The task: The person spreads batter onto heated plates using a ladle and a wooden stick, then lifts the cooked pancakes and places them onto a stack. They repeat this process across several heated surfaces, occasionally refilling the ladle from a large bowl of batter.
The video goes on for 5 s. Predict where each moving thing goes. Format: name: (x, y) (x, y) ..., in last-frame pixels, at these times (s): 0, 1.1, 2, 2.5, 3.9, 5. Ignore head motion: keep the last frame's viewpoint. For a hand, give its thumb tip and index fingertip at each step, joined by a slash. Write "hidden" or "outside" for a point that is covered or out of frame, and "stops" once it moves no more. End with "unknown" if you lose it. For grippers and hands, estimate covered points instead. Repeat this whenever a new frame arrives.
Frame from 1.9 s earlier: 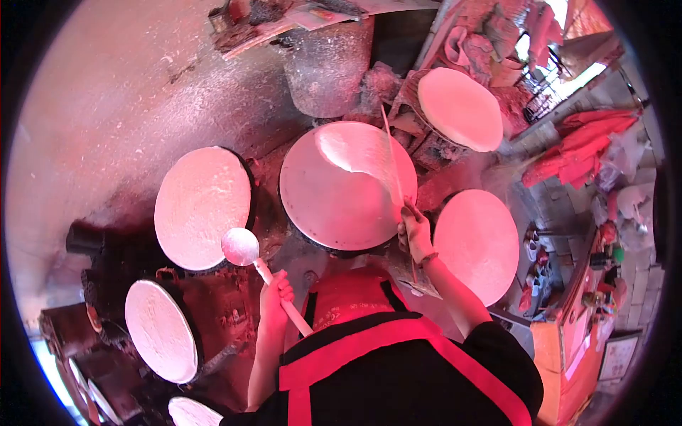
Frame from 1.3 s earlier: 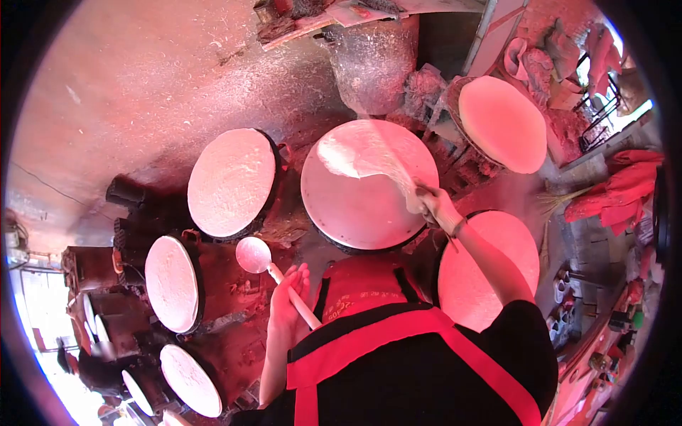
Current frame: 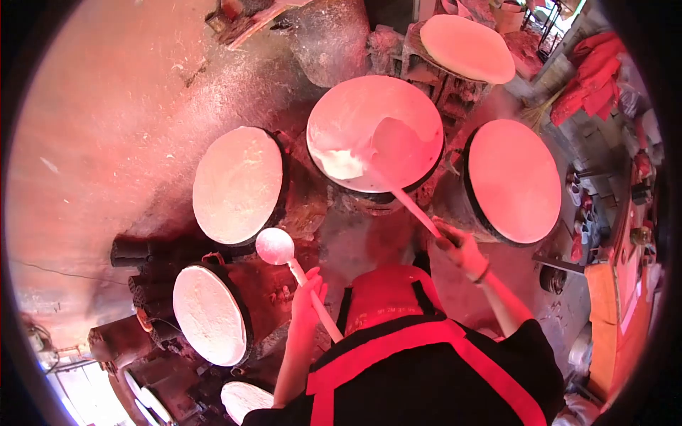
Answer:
ladle with pale handle: (295, 268) (270, 316) (291, 297) (333, 272) (362, 246) (358, 196)
long flat wooden stick: (403, 197) (301, 168) (334, 210) (396, 201) (412, 167) (430, 166)
left hand: (316, 279)/(314, 269) (293, 331)/(288, 317) (316, 316)/(311, 300) (356, 293)/(351, 278) (374, 261)/(373, 260) (366, 208)/(370, 209)
right hand: (439, 239)/(436, 216) (297, 180)/(305, 169) (338, 227)/(338, 214) (410, 223)/(402, 215) (426, 189)/(422, 179) (443, 190)/(436, 181)

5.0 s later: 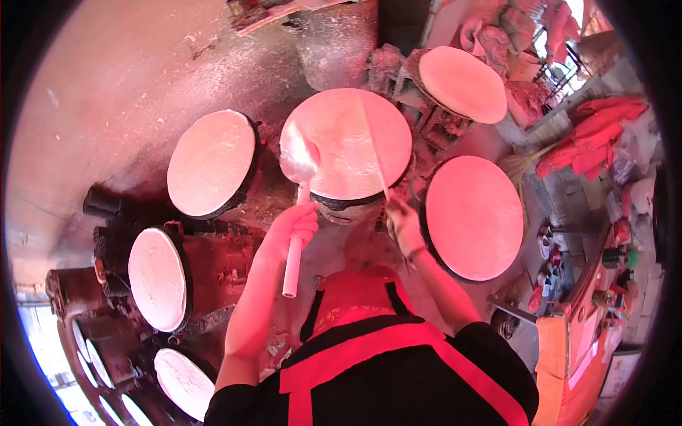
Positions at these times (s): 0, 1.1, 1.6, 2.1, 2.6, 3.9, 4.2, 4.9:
ladle with pale handle: (303, 194) (212, 389) (247, 414) outside outside outside outside outside
long flat wooden stick: (384, 183) (163, 338) (165, 360) (76, 277) outside outside outside outside
large thin round pancake: (211, 163) (211, 163) (211, 163) (128, 239) outside outside stops
left hand: (307, 206)/(311, 208) (215, 385)/(215, 384) (247, 411)/(247, 409) outside/(225, 425) outside outside outside outside
right hand: (390, 208)/(387, 198) (182, 314)/(184, 309) (163, 329)/(163, 321) (98, 284)/(96, 286) outside outside outside outside

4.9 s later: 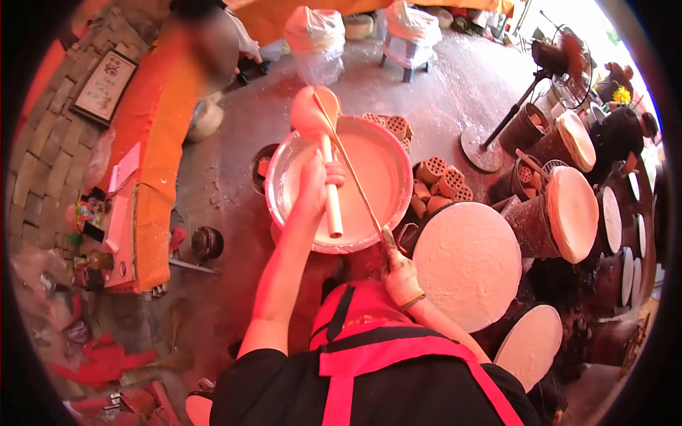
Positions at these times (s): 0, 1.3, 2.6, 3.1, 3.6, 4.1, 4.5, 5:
ladle with pale handle: (325, 147) outside outside outside outside outside outside outside
long flat wooden stick: (360, 190) outside outside outside outside outside outside outside
left hand: (318, 147)/(329, 151) outside outside outside outside outside outside outside
right hand: (386, 260)/(389, 228) outside outside outside outside outside outside outside

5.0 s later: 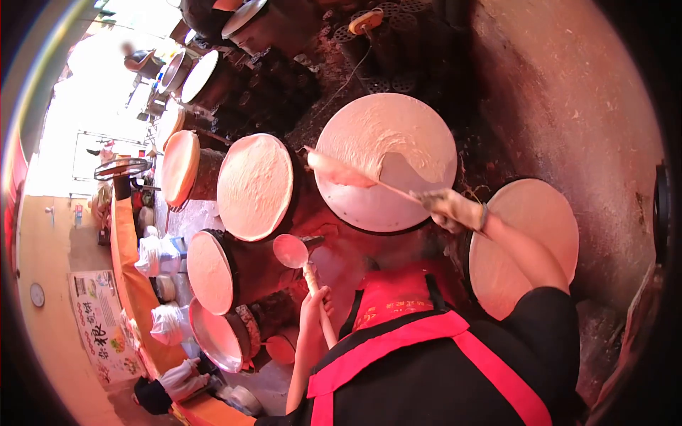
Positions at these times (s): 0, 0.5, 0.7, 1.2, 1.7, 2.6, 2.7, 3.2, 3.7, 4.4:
ladle with pale handle: (309, 275) (302, 262) (280, 271) (259, 296) (271, 291) (318, 274) (312, 275) (321, 270) (329, 249) (298, 259)
long flat wooden stick: (386, 186) (377, 234) (403, 264) (320, 226) (332, 251) (385, 204) (428, 205) (414, 224) (408, 228) (406, 225)
left hand: (324, 288)/(326, 289) (311, 282)/(312, 282) (288, 289)/(290, 286) (267, 312)/(270, 307) (278, 306)/(281, 300) (329, 295)/(329, 291) (327, 294)/(325, 294) (319, 283)/(329, 284) (332, 258)/(339, 261) (298, 266)/(301, 270)
right hand: (426, 201)/(419, 203) (406, 277)/(406, 261) (393, 307)/(400, 290) (318, 238)/(326, 226) (338, 266)/(341, 251) (408, 225)/(408, 207) (422, 231)/(424, 215) (415, 239)/(418, 226) (425, 260)/(425, 243) (409, 244)/(406, 239)

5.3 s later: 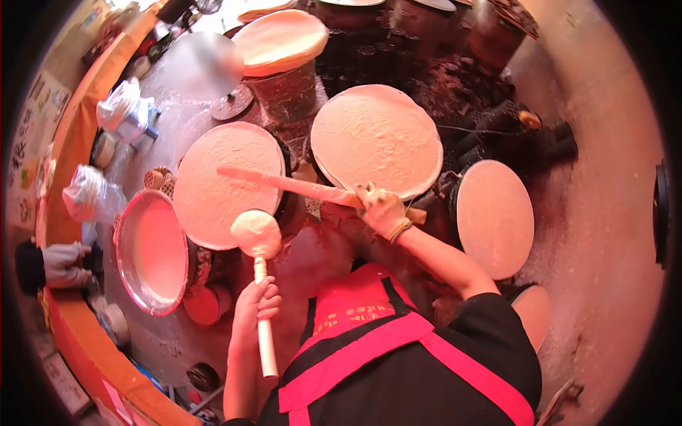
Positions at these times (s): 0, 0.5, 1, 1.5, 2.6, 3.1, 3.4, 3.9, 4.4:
ladle with pale handle: (260, 272) (250, 265) (203, 211) (166, 149) (410, 121) (394, 80) (310, 172) (278, 225) (291, 238)
long flat wooden stick: (322, 193) (334, 164) outside (328, 32) (456, 162) (430, 156) (425, 179) (423, 169) (407, 155)
large thin round pancake: (376, 142) (366, 146) (293, 19) (276, 43) stops
left hand: (266, 280)/(270, 280) (252, 274)/(260, 268) (205, 219)/(213, 214) (167, 158)/(172, 156) (408, 136)/(400, 131) (386, 103)/(381, 98) (319, 188)/(317, 197) (292, 237)/(292, 243) (307, 246)/(307, 250)
right hand: (365, 207)/(366, 196) (398, 152)/(396, 146) outside (313, 44)/(316, 47) (469, 215)/(465, 203) (433, 170)/(429, 163) (422, 194)/(424, 186) (420, 178)/(422, 169) (421, 168)/(415, 163)

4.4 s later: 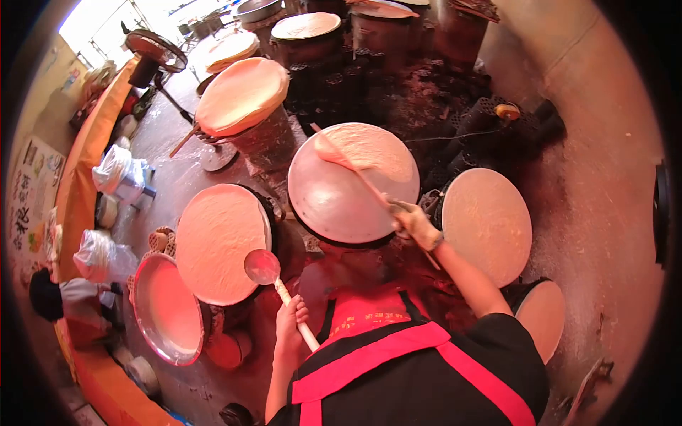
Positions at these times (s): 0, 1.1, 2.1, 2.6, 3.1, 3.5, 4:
ladle with pale handle: (281, 291) (314, 308) (261, 305) (237, 336) (266, 320) (303, 299) (315, 296)
long flat wooden stick: (375, 193) (383, 169) (385, 261) (313, 245) (332, 258) (365, 252) (400, 184)
left hand: (297, 296)/(297, 300) (330, 312)/(331, 311) (272, 319)/(274, 316) (250, 348)/(251, 345) (279, 336)/(282, 330) (317, 317)/(317, 306) (336, 314)/(333, 306)
right hand: (390, 204)/(386, 199) (407, 178)/(399, 182) (388, 294)/(383, 280) (312, 259)/(313, 250) (344, 279)/(344, 266) (387, 269)/(381, 257) (404, 202)/(403, 194)

